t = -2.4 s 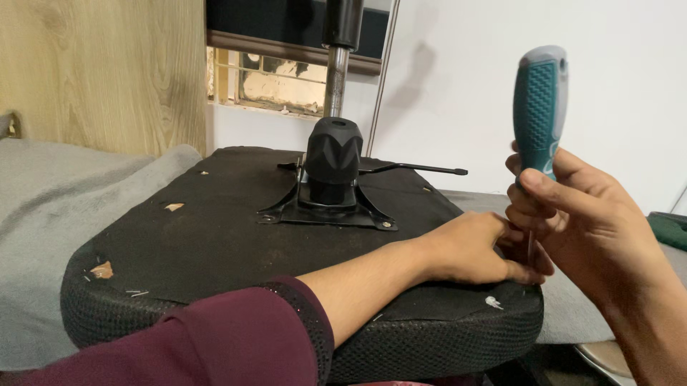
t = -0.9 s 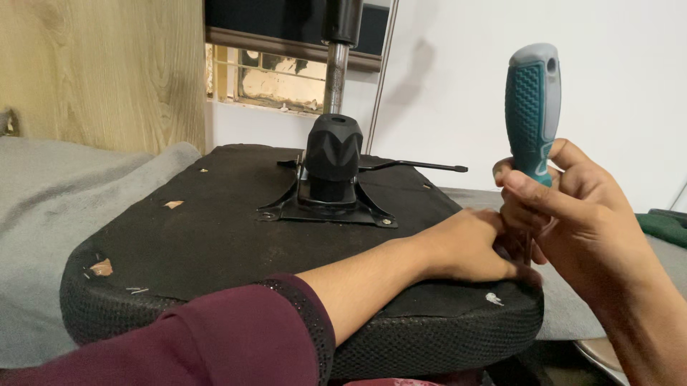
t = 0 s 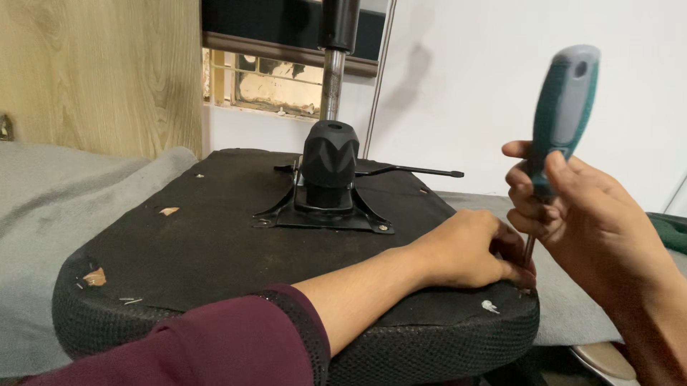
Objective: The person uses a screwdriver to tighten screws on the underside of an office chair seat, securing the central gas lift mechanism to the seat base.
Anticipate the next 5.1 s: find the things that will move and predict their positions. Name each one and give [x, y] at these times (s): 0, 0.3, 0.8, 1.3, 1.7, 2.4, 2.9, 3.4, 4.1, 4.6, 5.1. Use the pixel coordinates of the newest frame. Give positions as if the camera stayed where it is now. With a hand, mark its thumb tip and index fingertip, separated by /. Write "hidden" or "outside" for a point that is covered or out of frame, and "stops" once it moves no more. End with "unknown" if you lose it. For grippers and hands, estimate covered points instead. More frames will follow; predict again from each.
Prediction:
teal and gray screwdriver: [556, 144] [557, 141] [546, 138] [538, 141] [548, 140] [530, 149] [554, 139] [574, 138] [585, 141] stops
left hand: [529, 287]/[526, 277] [532, 288]/[537, 279] [522, 277]/[529, 277] [522, 277]/[526, 272] [527, 281]/[520, 280] [526, 290]/[507, 279] [528, 290]/[507, 276] [535, 290]/[513, 279] [523, 285]/[520, 277] [529, 287]/[509, 275] [535, 290]/[512, 279]
right hand: [549, 159]/[514, 160] [539, 170]/[524, 165] [537, 157]/[498, 168] [549, 151]/[501, 164] [539, 164]/[513, 156] [550, 161]/[511, 162] [548, 160]/[521, 162] [548, 183]/[537, 165] [558, 179]/[543, 161] [593, 183]/[548, 156] [576, 181]/[546, 169]

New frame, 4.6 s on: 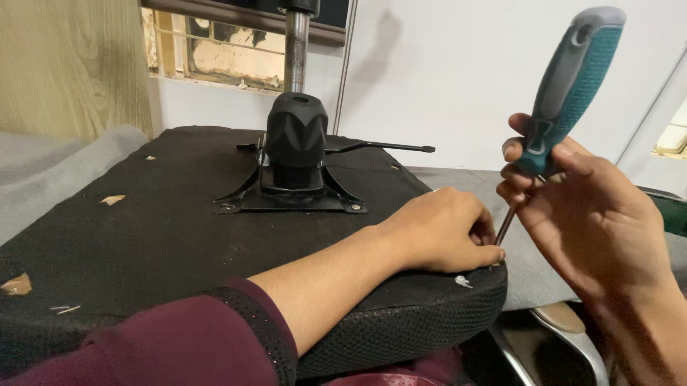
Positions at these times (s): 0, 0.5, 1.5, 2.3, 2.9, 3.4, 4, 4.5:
teal and gray screwdriver: [558, 109] [557, 110] [551, 108] [530, 111] [526, 109] [492, 116] [535, 109] [537, 99]
right hand: [562, 152]/[517, 124] [545, 150]/[515, 138] [531, 149]/[505, 142] [550, 138]/[503, 144] [484, 155]/[480, 126] [497, 158]/[476, 133] [515, 140]/[483, 125] [506, 123]/[485, 129]

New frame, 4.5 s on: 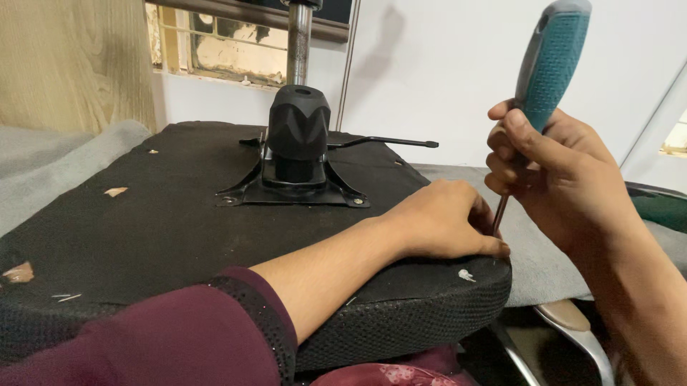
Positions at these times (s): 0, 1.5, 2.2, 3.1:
teal and gray screwdriver: [542, 91] [532, 95] [552, 92] [575, 101]
right hand: [511, 115]/[489, 121] [517, 145]/[505, 126] [550, 134]/[522, 128] [552, 138]/[526, 132]

